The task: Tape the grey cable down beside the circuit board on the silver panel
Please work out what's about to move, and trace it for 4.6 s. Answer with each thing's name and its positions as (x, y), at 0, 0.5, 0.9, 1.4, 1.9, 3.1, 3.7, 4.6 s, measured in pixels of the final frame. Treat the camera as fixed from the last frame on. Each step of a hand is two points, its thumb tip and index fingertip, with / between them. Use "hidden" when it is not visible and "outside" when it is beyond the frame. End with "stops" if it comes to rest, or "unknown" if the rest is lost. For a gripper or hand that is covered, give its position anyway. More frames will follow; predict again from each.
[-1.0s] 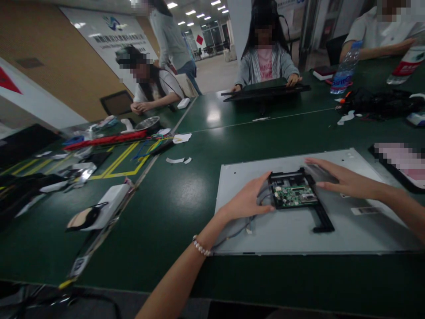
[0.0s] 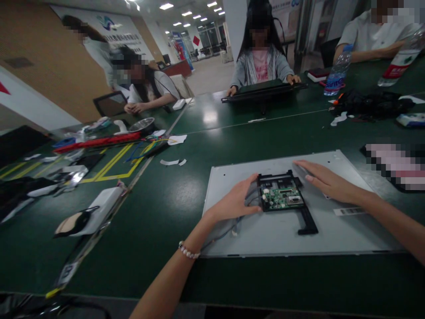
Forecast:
long white tape strip: (169, 162) (169, 162) (169, 162) (169, 162) (167, 159) (218, 170) (223, 171) (223, 171)
short white tape piece: (183, 162) (183, 162) (183, 162) (183, 162) (186, 160) hidden (235, 185) hidden
left hand: (219, 215)/(217, 178) (220, 215)/(217, 178) (209, 206)/(208, 176) (146, 170)/(140, 164) (147, 167)/(139, 171) (187, 184)/(188, 187) (203, 186)/(207, 187) (239, 179)/(240, 180)
right hand: (262, 183)/(251, 166) (259, 186)/(249, 168) (259, 187)/(249, 169) (259, 189)/(250, 171) (258, 190)/(248, 173) stops

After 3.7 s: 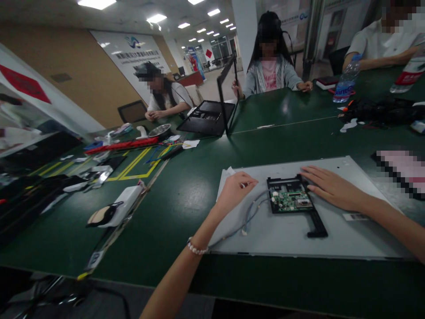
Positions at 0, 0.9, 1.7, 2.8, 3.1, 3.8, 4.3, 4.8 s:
long white tape strip: (231, 172) (231, 172) (231, 172) (231, 172) (231, 172) (231, 172) (233, 175) (245, 190)
short white tape piece: (243, 185) hidden (288, 174) (288, 174) (288, 174) (285, 174) stops
left hand: (213, 186)/(217, 187) (247, 181)/(248, 183) (240, 181)/(246, 182) (242, 181)/(249, 183) (243, 181)/(249, 182) (224, 163)/(227, 165) (187, 175)/(188, 172) (200, 183)/(202, 185)

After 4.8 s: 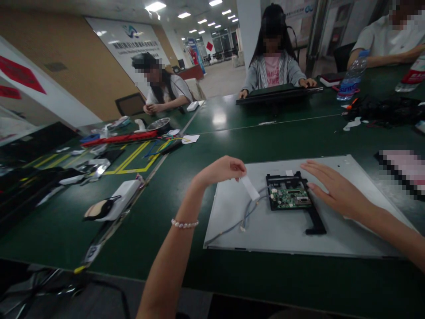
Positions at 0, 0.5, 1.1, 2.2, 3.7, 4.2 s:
long white tape strip: (250, 187) (253, 208) (249, 205) (249, 204) (250, 206) (251, 207)
left hand: (201, 179)/(204, 181) (204, 200)/(206, 199) (203, 202)/(206, 201) (212, 209)/(209, 204) (215, 211)/(210, 204) (208, 206)/(208, 204)
right hand: (266, 191)/(256, 170) (235, 239)/(218, 216) (232, 244)/(216, 224) (226, 250)/(214, 227) (228, 248)/(216, 232) (230, 250)/(219, 233)

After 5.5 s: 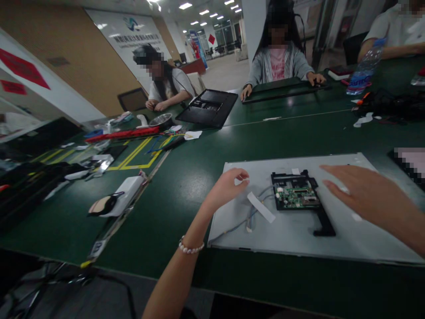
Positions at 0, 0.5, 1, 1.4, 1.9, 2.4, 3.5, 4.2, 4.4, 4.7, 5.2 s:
silver panel: (312, 206) (312, 206) (299, 203) (262, 199) (238, 199) (222, 194) (202, 186) (205, 184) stops
green circuit board in black bracket: (296, 193) (296, 193) (296, 193) (296, 193) (296, 193) (296, 193) (184, 181) (190, 165) (190, 164) (184, 167) (184, 167)
left hand: (205, 185)/(208, 184) (200, 185)/(203, 177) (202, 183)/(200, 178) (185, 173)/(178, 169) (233, 199)/(228, 180) (229, 201)/(223, 184) (191, 182)/(189, 176) (162, 171)/(151, 169) (161, 170)/(151, 169) (147, 169)/(140, 168) (119, 183)/(121, 185)

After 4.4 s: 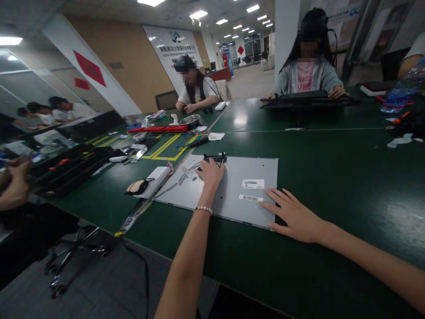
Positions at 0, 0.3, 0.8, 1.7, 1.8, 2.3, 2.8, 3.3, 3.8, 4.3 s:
silver panel: (221, 187) (221, 187) (221, 187) (221, 187) (221, 187) (221, 187) (235, 195) (259, 203) (287, 209) (289, 211)
left hand: (181, 168)/(172, 166) (169, 165)/(164, 164) (145, 173)/(146, 176) (162, 162)/(160, 161) (156, 164)/(153, 164) (144, 173)/(144, 171) (149, 173)/(149, 170) (159, 176)/(160, 173) (176, 179)/(176, 175) (176, 179)/(177, 174)

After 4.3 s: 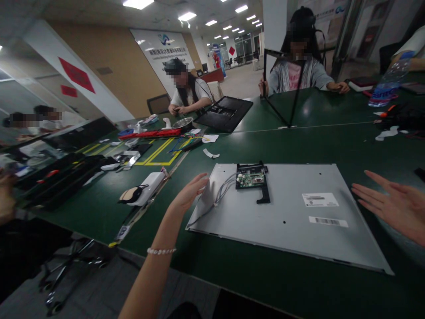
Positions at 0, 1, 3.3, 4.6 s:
silver panel: (281, 208) (301, 213) (323, 217) (323, 217)
green circuit board in black bracket: (252, 177) (252, 177) (275, 184) (291, 194)
left hand: (169, 183)/(169, 178) (180, 187)/(181, 182) (226, 199)/(221, 167) (243, 214)/(240, 177)
right hand: (339, 184)/(320, 179) (368, 182)/(350, 176) (316, 218)/(313, 197) unknown

